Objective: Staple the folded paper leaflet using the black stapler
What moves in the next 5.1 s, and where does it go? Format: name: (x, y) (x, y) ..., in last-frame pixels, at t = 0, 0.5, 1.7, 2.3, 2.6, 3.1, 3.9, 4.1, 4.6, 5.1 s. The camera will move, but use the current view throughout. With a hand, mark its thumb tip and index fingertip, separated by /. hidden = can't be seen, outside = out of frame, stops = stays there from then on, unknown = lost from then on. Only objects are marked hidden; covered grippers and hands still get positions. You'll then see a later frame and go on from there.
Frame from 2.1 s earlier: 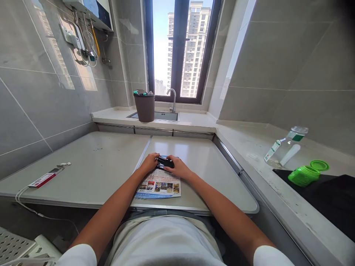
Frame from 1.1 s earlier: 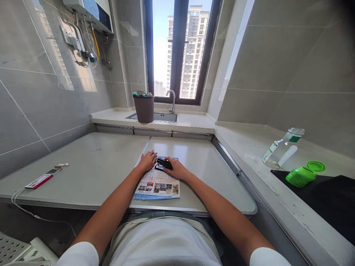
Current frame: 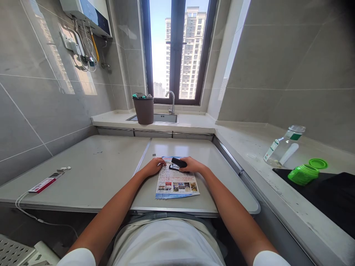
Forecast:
folded paper leaflet: (176, 181) (184, 181) stops
left hand: (162, 164)/(167, 167) (164, 166)/(168, 168) (170, 170)/(170, 168) (169, 170)/(170, 168) (169, 170)/(170, 167) (169, 170)/(169, 167) (169, 166)/(170, 166) (169, 163)/(168, 162) (166, 158)/(167, 160) (165, 158)/(167, 160)
right hand: (180, 171)/(177, 165) (186, 170)/(183, 165) (179, 168)/(179, 164) (187, 158)/(188, 164) (187, 159)/(190, 165) (188, 159)/(189, 165) (178, 168)/(177, 163) (178, 165)/(176, 160) (178, 161)/(172, 159) (177, 160)/(171, 161)

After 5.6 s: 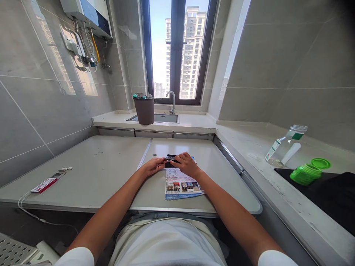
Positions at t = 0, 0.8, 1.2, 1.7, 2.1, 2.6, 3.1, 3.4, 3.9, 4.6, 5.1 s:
black stapler: (171, 161) (174, 159) (178, 161) (179, 163) (177, 162) (176, 167) (182, 165) stops
left hand: (165, 158)/(167, 159) (165, 160)/(167, 160) (164, 156)/(165, 157) (166, 158)/(169, 157) (169, 164)/(169, 164) (170, 170)/(171, 170) (161, 158)/(161, 155) (162, 162)/(163, 157) (159, 159)/(159, 154) (159, 160)/(159, 155) (157, 160)/(158, 161)
right hand: (178, 161)/(171, 162) (181, 160)/(175, 158) (181, 164)/(181, 161) (179, 168)/(180, 163) (173, 169)/(172, 157) (170, 173)/(168, 169) (191, 154)/(190, 154) (200, 156)/(198, 154) (204, 158)/(202, 156) (204, 158)/(204, 156) (198, 152)/(197, 152)

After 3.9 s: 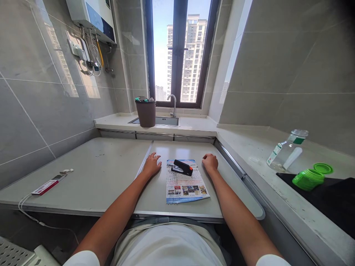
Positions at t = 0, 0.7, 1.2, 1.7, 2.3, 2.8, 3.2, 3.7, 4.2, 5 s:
left hand: (160, 162)/(160, 157) (160, 163)/(160, 158) (158, 163)/(159, 163) (166, 163)/(168, 162) (168, 164)/(168, 164) (167, 163)/(168, 164) (168, 166)/(169, 164) (169, 168)/(171, 165) (170, 167)/(171, 165) (169, 165)/(171, 163)
right hand: (205, 161)/(203, 159) (206, 161)/(205, 160) (200, 156)/(198, 155) (182, 164)/(179, 161) (180, 171)/(180, 167) stops

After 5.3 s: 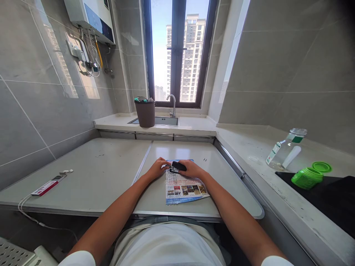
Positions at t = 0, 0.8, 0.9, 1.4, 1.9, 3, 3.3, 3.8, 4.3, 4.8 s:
black stapler: (179, 167) (178, 167) (178, 167) (178, 167) (179, 168) (179, 167) (178, 165) (178, 166) (187, 157) (194, 158)
folded paper leaflet: (185, 184) (185, 184) (185, 184) (185, 184) (185, 184) (185, 184) (185, 184) (185, 184) (185, 183) (178, 182)
left hand: (169, 168)/(171, 165) (169, 169)/(171, 166) (169, 169)/(171, 166) (171, 169)/(173, 165) (170, 170)/(172, 166) (172, 170)/(172, 169) (172, 168)/(174, 160) (172, 169)/(174, 161) (174, 174)/(177, 168) (169, 170)/(168, 164)
right hand: (179, 172)/(179, 168) (179, 172)/(179, 168) (179, 172)/(179, 168) (179, 172)/(179, 168) (179, 172)/(177, 167) (178, 171)/(177, 165) (175, 169)/(175, 163) (174, 169)/(174, 164) (185, 157)/(187, 154) (195, 160)/(196, 156)

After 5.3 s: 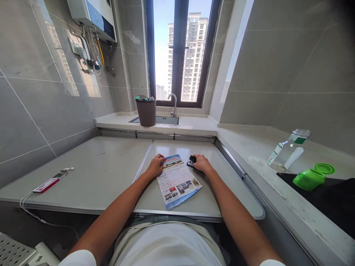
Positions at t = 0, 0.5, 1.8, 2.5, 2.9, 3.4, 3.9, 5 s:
black stapler: (192, 161) (187, 165) (185, 166) (184, 167) (187, 167) stops
folded paper leaflet: (177, 181) (174, 178) (173, 182) (173, 182) (171, 182) stops
left hand: (163, 164)/(168, 160) (160, 161)/(167, 157) (173, 173)/(177, 172) (172, 172)/(177, 171) (172, 172)/(176, 171) (171, 172)/(176, 171) (170, 172)/(176, 171) (170, 171)/(174, 169)
right hand: (194, 164)/(192, 161) (186, 169)/(184, 166) (181, 171)/(182, 167) (177, 172)/(180, 168) (174, 173)/(179, 167) (175, 173)/(178, 167) (178, 170)/(178, 167) (174, 175)/(178, 168)

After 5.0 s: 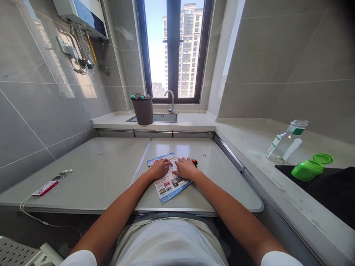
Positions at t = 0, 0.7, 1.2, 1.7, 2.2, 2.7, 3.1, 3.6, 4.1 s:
black stapler: (188, 164) (186, 165) (189, 161) (186, 152) (176, 161) (181, 162) (192, 164) (201, 164) (201, 164)
folded paper leaflet: (168, 179) (168, 178) (170, 178) (171, 179) (172, 182) (176, 182) (186, 179) (193, 178) (194, 179)
right hand: (173, 172)/(176, 165) (176, 171)/(176, 165) (191, 167)/(190, 162) (187, 155)/(189, 153) (175, 166)/(177, 162) (182, 169)/(181, 163) (194, 170)/(192, 165) (195, 159)/(199, 162) (199, 161)/(197, 156)

